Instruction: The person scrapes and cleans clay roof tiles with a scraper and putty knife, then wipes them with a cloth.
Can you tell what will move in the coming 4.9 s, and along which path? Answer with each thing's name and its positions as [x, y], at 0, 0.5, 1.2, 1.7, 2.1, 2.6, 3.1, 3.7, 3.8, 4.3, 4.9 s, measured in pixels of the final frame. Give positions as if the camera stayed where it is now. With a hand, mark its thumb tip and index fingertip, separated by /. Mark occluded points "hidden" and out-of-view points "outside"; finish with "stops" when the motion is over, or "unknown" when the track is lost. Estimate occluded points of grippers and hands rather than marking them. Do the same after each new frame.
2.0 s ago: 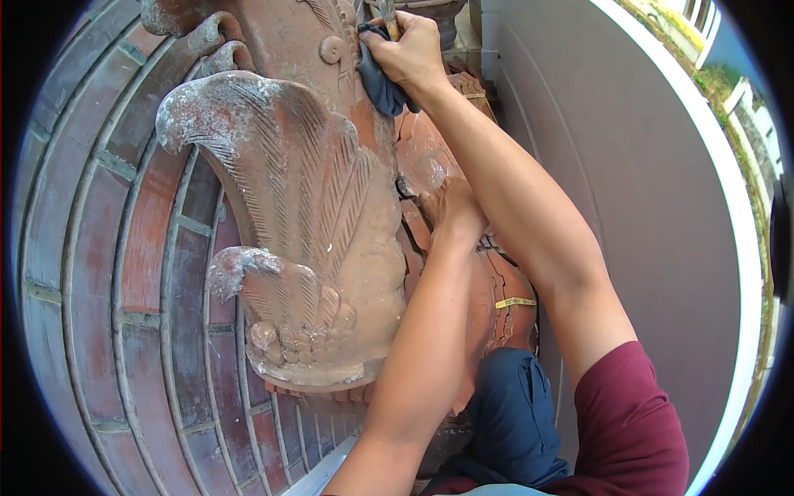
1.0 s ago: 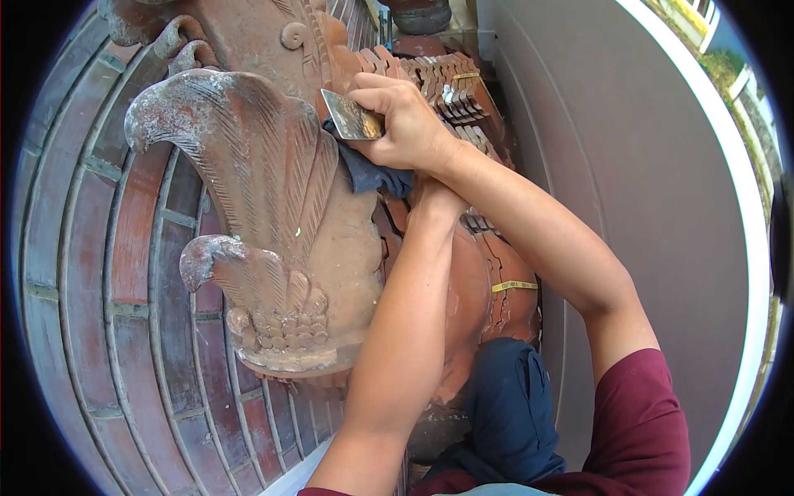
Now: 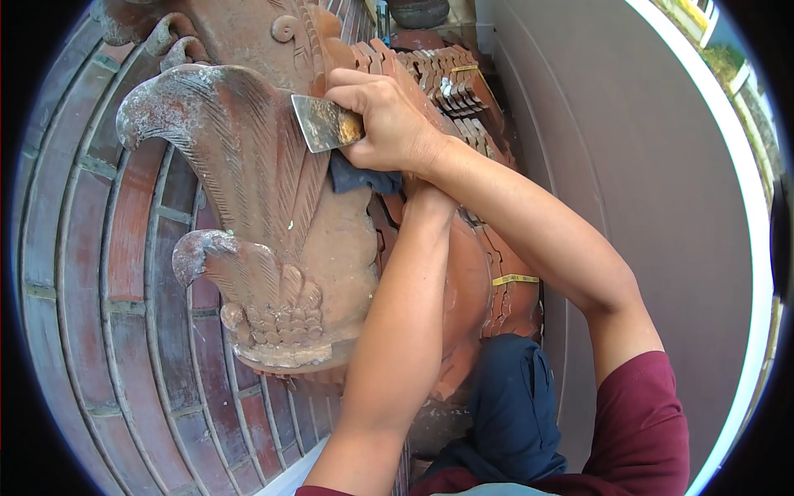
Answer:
dark gray cloth: [360, 175] [399, 123] [387, 115] [389, 115] [392, 115] [389, 120] [384, 112] [378, 137] [377, 135] [358, 153] [394, 146]
putty knife with blue-gray handle: [340, 125] [414, 74] [391, 53] [388, 47] [388, 47] [394, 49] [413, 61] [380, 87] [388, 86] [366, 100] [463, 93]
left hand: [464, 163]/[449, 151] [476, 152]/[452, 138] [477, 147]/[449, 146] [467, 143]/[442, 134] [466, 143]/[437, 134] [468, 144]/[444, 140] [478, 154]/[450, 151] [474, 166]/[454, 152] [477, 165]/[456, 151] [477, 160]/[456, 142] [477, 173]/[463, 153]
right hand: [341, 128]/[339, 117] [381, 82]/[388, 67] [357, 76]/[361, 76] [356, 73]/[358, 74] [356, 74]/[357, 76] [359, 74]/[357, 77] [365, 79]/[368, 68] [369, 96]/[367, 83] [372, 99]/[371, 87] [334, 127]/[342, 109] [386, 115]/[385, 103]

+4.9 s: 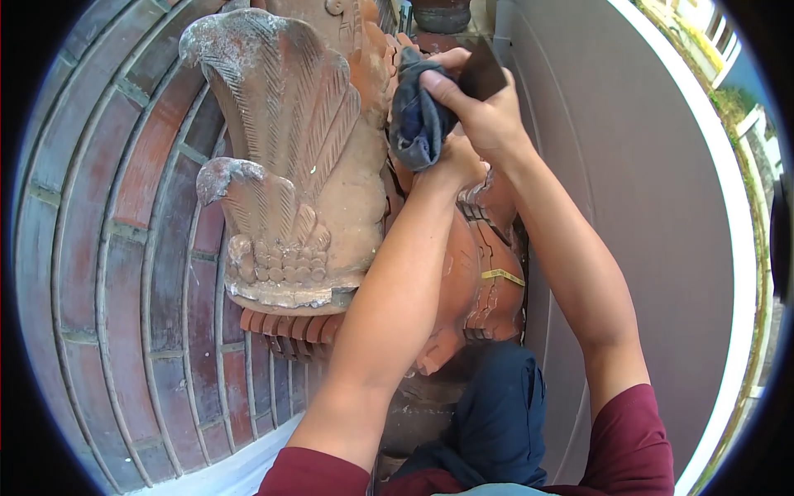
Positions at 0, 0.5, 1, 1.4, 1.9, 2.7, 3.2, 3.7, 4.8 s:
dark gray cloth: [418, 114] [346, 200] [572, 261] [229, 188] [209, 200] [240, 96] [214, 52] [194, 13] [202, 44]
putty knife with blue-gray handle: [481, 79] [389, 200] [641, 243] [293, 119] [244, 195] [264, 127] outside [253, 6] [232, 119]
left hand: [480, 162]/[469, 144] [486, 145]/[476, 143] [505, 131]/[502, 133] [504, 138]/[496, 141] [505, 137]/[503, 139] [503, 147]/[501, 146] [506, 136]/[505, 111] [508, 138]/[506, 112] [503, 165]/[504, 153]
right hand: [416, 87]/[415, 79] [379, 184]/[353, 168] [609, 219]/[600, 203] [242, 166]/[238, 132] [261, 187]/[209, 135] [285, 123]/[242, 82] [187, 83]/[187, 66] [203, 108]/[213, 82] [245, 93]/[206, 100]

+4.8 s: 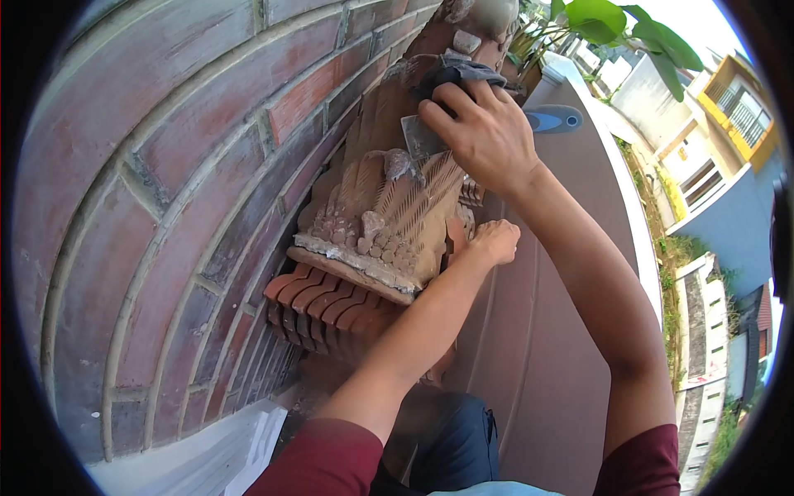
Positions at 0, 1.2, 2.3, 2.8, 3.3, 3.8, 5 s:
dark gray cloth: [457, 77] [476, 103] outside [565, 45] [508, 38] outside hidden
putty knife with blue-gray handle: [434, 136] [507, 91] [476, 53] [559, 78] [518, 69] hidden outside
right hand: [453, 130]/[429, 109] [491, 99]/[506, 82] [484, 29]/[481, 21] [587, 35]/[572, 37] [513, 4]/[515, 11] outside [415, 39]/[426, 39]

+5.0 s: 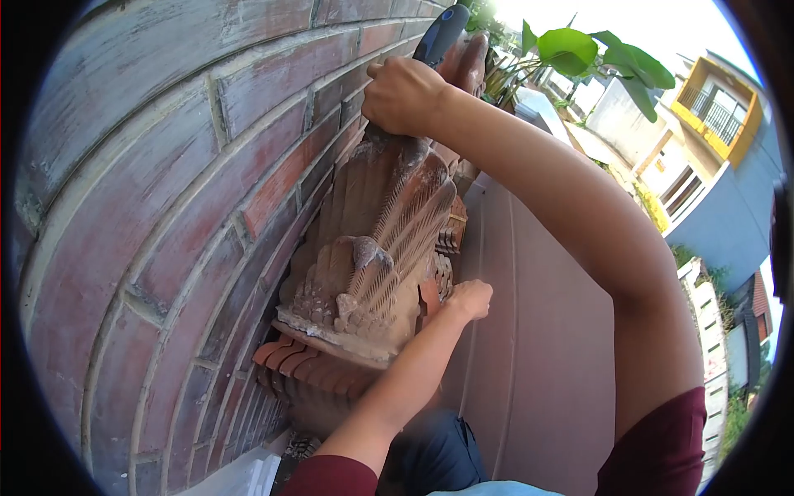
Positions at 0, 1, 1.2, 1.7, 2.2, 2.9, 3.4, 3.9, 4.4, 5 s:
dark gray cloth: hidden [341, 147] [352, 147] [382, 146] [417, 147] [426, 176] [417, 144] [400, 190] [369, 272] [362, 286]
putty knife with blue-gray handle: [432, 47] [462, 112] [401, 117] [418, 116] [437, 126] [422, 221] [396, 203] [438, 199] [392, 275] [361, 316]
left hand: [482, 306]/[481, 301] [484, 305]/[483, 302] [483, 305]/[481, 302] [477, 306]/[478, 303] [477, 306]/[481, 302] [494, 299]/[494, 278] [495, 298]/[491, 271] [482, 308]/[484, 288] [478, 311]/[478, 303] [412, 409]/[416, 399]
right hand: [381, 114]/[392, 112] [356, 146]/[348, 140] [338, 172]/[340, 170] [342, 150]/[347, 149] [428, 131]/[430, 113] [428, 216]/[426, 187] [404, 197]/[398, 178] [408, 205]/[408, 186] [383, 280]/[386, 255] [380, 316]/[373, 287]

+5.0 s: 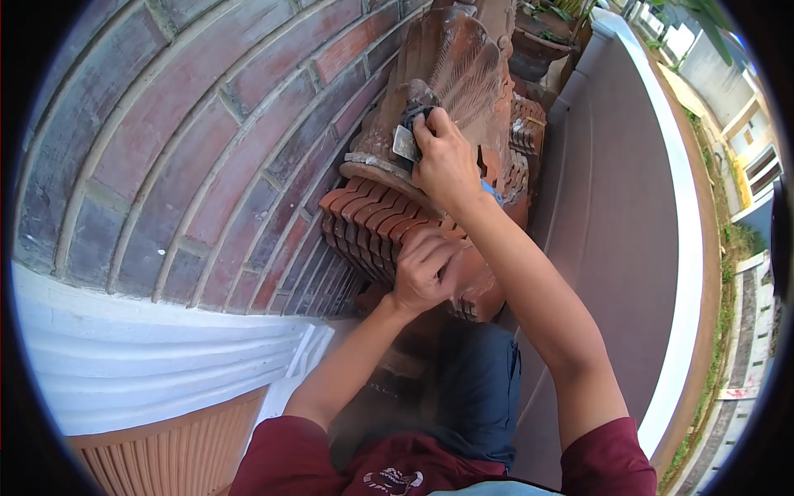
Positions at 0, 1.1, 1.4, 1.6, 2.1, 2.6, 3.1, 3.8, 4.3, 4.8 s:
dark gray cloth: [413, 119] [383, 213] [375, 242] [388, 280] [300, 338] [167, 415] [157, 369] [166, 370] stops
putty knife with blue-gray handle: [412, 146] [433, 180] [398, 212] [431, 259] [363, 331] [320, 352] [226, 331] [188, 294] [189, 290] [194, 273]
left hand: [455, 254]/[459, 242] [399, 187]/[345, 167] [387, 190]/[347, 170] [341, 268]/[361, 239] [281, 344]/[289, 328] [183, 430]/[159, 422] [168, 367]/[156, 382] [183, 367]/[163, 385] [179, 368]/[162, 389] [173, 366]/[160, 387]
right hand: [429, 148]/[423, 121] [367, 169]/[361, 151] [372, 220]/[367, 203] [404, 252]/[399, 247] [353, 325]/[331, 302] [298, 364]/[302, 332] [209, 336]/[215, 283] [171, 308]/[166, 263] [176, 298]/[169, 253] [178, 294]/[173, 246]

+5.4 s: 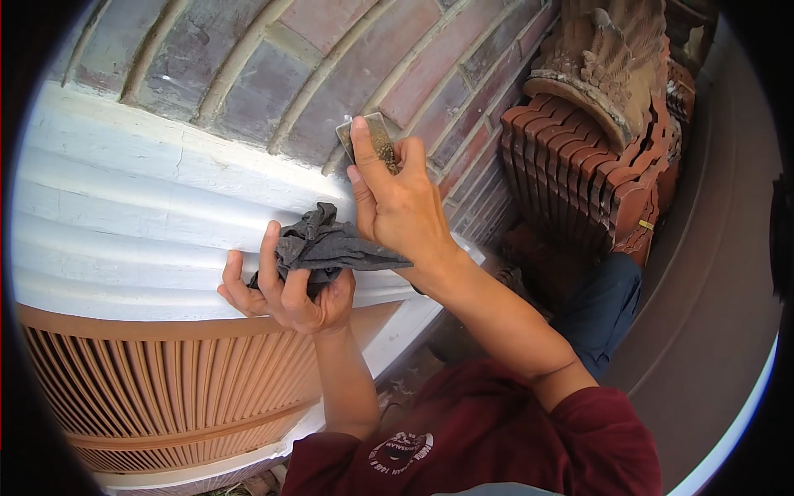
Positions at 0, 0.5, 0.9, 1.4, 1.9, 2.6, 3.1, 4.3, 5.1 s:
dark gray cloth: [321, 247] [349, 262] [361, 170] [333, 157] [362, 111] [394, 268] [245, 243] hidden [264, 241]
putty knife with blue-gray handle: [377, 151] [422, 247] [425, 167] [366, 180] [409, 102] [425, 262] [309, 149] [236, 71] [228, 62]
left hand: [330, 247]/[306, 269] [363, 258]/[330, 279] [375, 283]/[330, 256] [336, 239]/[312, 217] [335, 223]/[319, 205] [412, 287]/[376, 238] [267, 224]/[222, 231] unknown
right hand: [352, 173]/[354, 118] [388, 259]/[387, 187] [384, 154]/[396, 134] [354, 154]/[365, 127] [377, 110]/[394, 88] [396, 255]/[394, 236] [273, 149]/[308, 102] [200, 82]/[246, 5] [193, 76]/[245, 3]

